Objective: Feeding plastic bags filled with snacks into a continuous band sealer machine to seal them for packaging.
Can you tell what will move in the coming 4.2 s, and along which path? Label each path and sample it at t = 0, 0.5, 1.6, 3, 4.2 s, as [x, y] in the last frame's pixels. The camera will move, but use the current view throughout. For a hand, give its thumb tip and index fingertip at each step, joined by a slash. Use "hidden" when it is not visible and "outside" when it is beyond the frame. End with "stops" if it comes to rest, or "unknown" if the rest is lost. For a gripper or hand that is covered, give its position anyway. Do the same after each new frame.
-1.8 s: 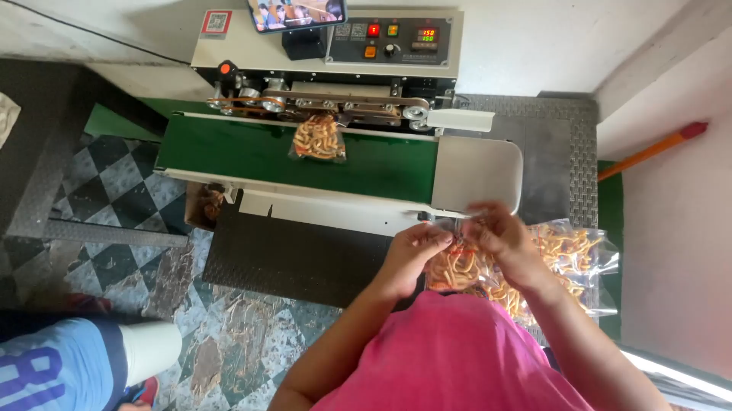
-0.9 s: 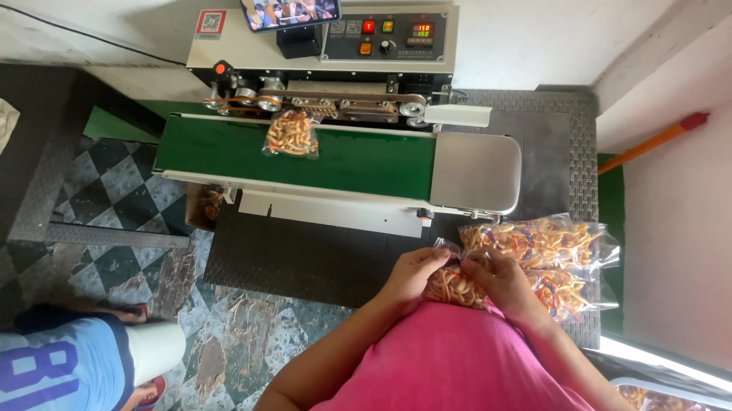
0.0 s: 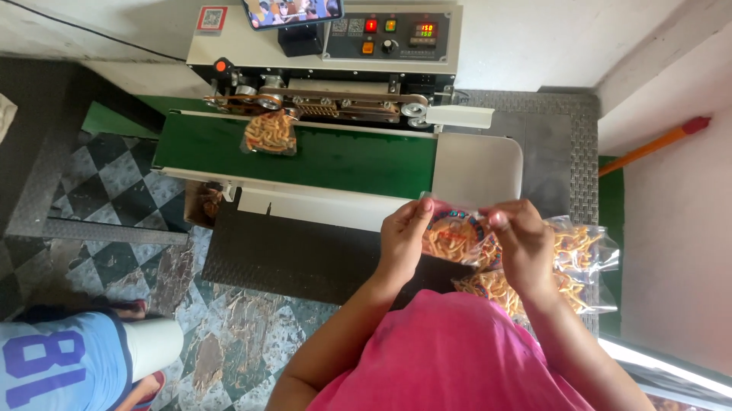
clear bag of snack sticks: [457, 235] [453, 175] [458, 110] [302, 155] [302, 155]
clear bag of snack sticks: hidden hidden [496, 290] [496, 290] [429, 263]
left hand: [426, 206]/[433, 214] [438, 172]/[436, 180] [431, 129]/[429, 131] [368, 165]/[369, 160] [411, 259]/[434, 235]
right hand: [492, 209]/[485, 214] [495, 166]/[490, 178] [487, 125]/[486, 131] [502, 273]/[508, 286] [456, 266]/[452, 257]

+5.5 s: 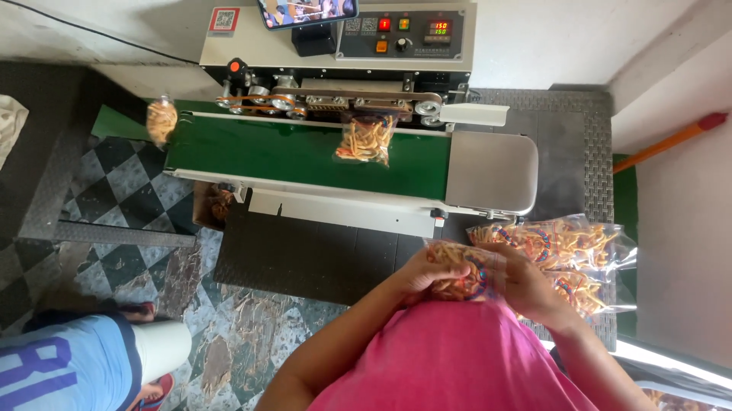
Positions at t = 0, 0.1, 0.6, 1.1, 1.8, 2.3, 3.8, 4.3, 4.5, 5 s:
clear bag of snack sticks: [463, 273] [464, 268] [461, 264] [456, 272] [463, 263] [457, 254] [472, 272] [466, 288] [469, 263] [469, 251]
left hand: [470, 271]/[466, 267] [474, 263]/[465, 263] [462, 266]/[454, 265] [454, 253]/[466, 260] [457, 261]/[461, 254] [464, 243]/[459, 245] [479, 235]/[474, 237] [470, 253]/[469, 256] [459, 226]/[462, 232] [458, 215]/[463, 233]
right hand: [483, 272]/[470, 266] [478, 268]/[469, 266] [477, 262]/[473, 272] [484, 264]/[467, 261] [471, 254]/[469, 267] [490, 244]/[477, 253] [476, 243]/[476, 245] [475, 263]/[480, 262] [496, 242]/[494, 248] [503, 246]/[492, 238]

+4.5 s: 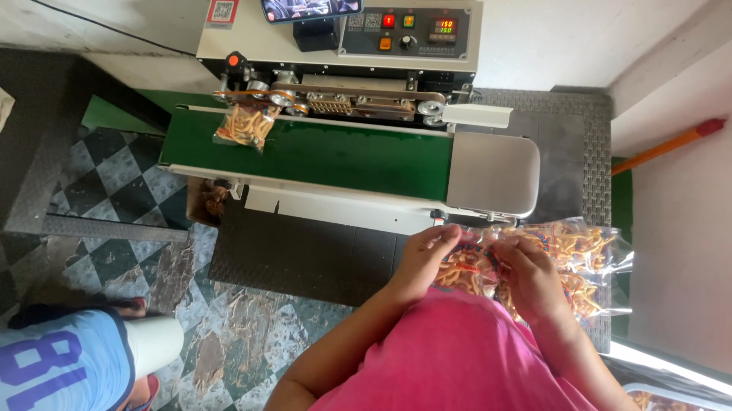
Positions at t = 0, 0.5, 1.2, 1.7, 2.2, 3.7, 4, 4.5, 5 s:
clear bag of snack sticks: [469, 265] [472, 252] [469, 183] [465, 157] [485, 130] [365, 135] stops
clear bag of snack sticks: hidden hidden hidden hidden hidden [529, 293] [529, 293] [457, 267] [407, 268]
left hand: [461, 229]/[463, 234] [459, 217]/[463, 235] [471, 175]/[465, 175] [447, 150]/[443, 156] [456, 128]/[451, 133] [369, 146]/[368, 141] [358, 147]/[358, 143] [424, 260]/[435, 247] [401, 278]/[413, 256]
right hand: [496, 244]/[495, 250] [503, 248]/[492, 241] [457, 179]/[468, 175] [484, 156]/[484, 157] [502, 126]/[501, 132] [535, 302]/[548, 301] [510, 304]/[522, 312] [449, 284]/[457, 281] [428, 277]/[429, 266]

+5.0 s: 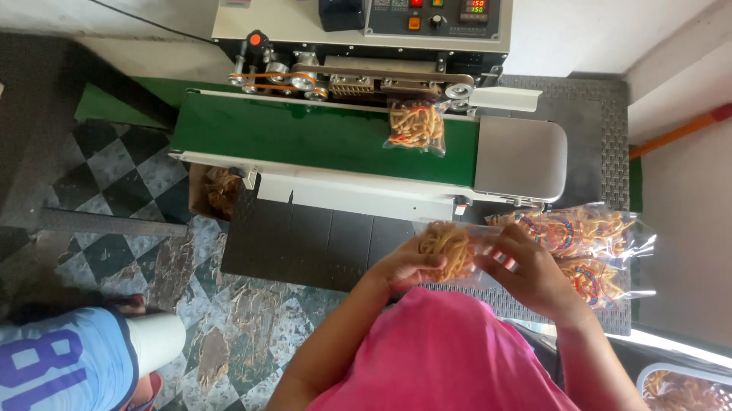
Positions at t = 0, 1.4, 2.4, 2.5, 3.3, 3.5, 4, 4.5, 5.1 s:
clear bag of snack sticks: [451, 251] [585, 259] [603, 243] [602, 249] [636, 193] [607, 194] [600, 155] [574, 127] [548, 100]
left hand: [448, 261]/[456, 239] [556, 248]/[541, 226] [544, 262]/[530, 212] [536, 240]/[533, 236] [538, 182]/[537, 198] [516, 180]/[516, 201] [507, 141]/[509, 161] [489, 127]/[481, 132] [469, 101]/[462, 108]
right hand: [474, 260]/[474, 248] [599, 266]/[578, 261] [553, 256]/[565, 263] [553, 255]/[559, 259] [539, 199]/[543, 196] [536, 202]/[537, 202] [539, 164]/[537, 169] [546, 130]/[542, 136] [527, 98]/[531, 102]

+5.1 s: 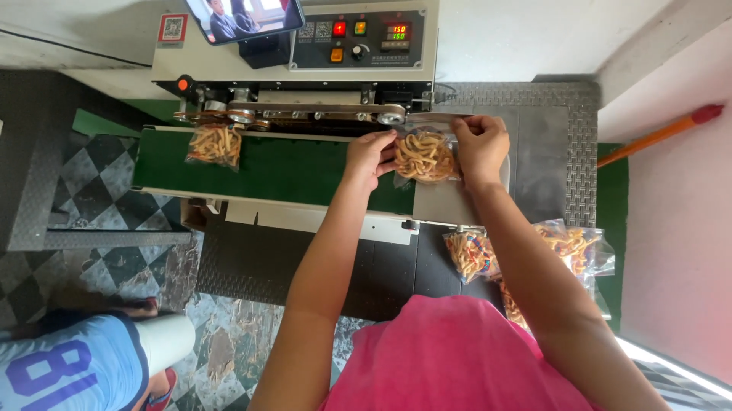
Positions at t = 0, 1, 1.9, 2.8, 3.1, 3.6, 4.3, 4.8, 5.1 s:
clear bag of snack sticks: [426, 154] [245, 247] stops
clear bag of snack sticks: [471, 253] [471, 253] [436, 278] [442, 278] [447, 279] [447, 281] [443, 287] [440, 280] [444, 280]
left hand: [398, 129]/[395, 134] [339, 198]/[333, 192] [429, 252]/[437, 256] [453, 281]/[453, 262] [456, 280]/[455, 260] [448, 272]/[443, 271] [448, 277]/[432, 278] [445, 273]/[441, 266] [452, 282]/[453, 263]
right hand: [458, 122]/[465, 125] [474, 251]/[491, 243] [458, 288]/[448, 276] [458, 296]/[451, 291] [462, 289]/[453, 284] [480, 278]/[472, 255] [483, 267]/[487, 265] [463, 293]/[464, 283] [464, 298]/[461, 290]

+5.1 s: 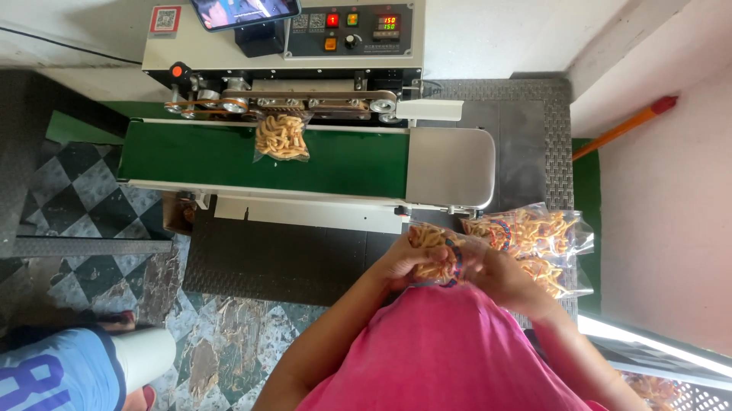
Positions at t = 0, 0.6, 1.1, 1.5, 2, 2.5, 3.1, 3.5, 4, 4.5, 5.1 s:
clear bag of snack sticks: [440, 253] [449, 255] [443, 250] [441, 267] [452, 253] [453, 267] [440, 228] [437, 177] [419, 140] [400, 137] [383, 140]
left hand: [448, 255]/[448, 239] [461, 256]/[453, 249] [442, 233]/[453, 227] [452, 250]/[446, 244] [450, 227]/[444, 236] [455, 244]/[449, 238] [418, 201]/[417, 207] [412, 149]/[407, 156] [391, 117]/[388, 122] [373, 114]/[370, 120] [320, 167]/[335, 180]
right hand: [460, 270]/[456, 264] [457, 259]/[449, 275] [447, 247]/[457, 257] [444, 267]/[457, 269] [461, 228]/[483, 230] [440, 245]/[446, 251] [461, 209]/[460, 216] [467, 150]/[470, 157] [443, 110]/[446, 115] [432, 110]/[443, 116] [500, 248]/[518, 238]

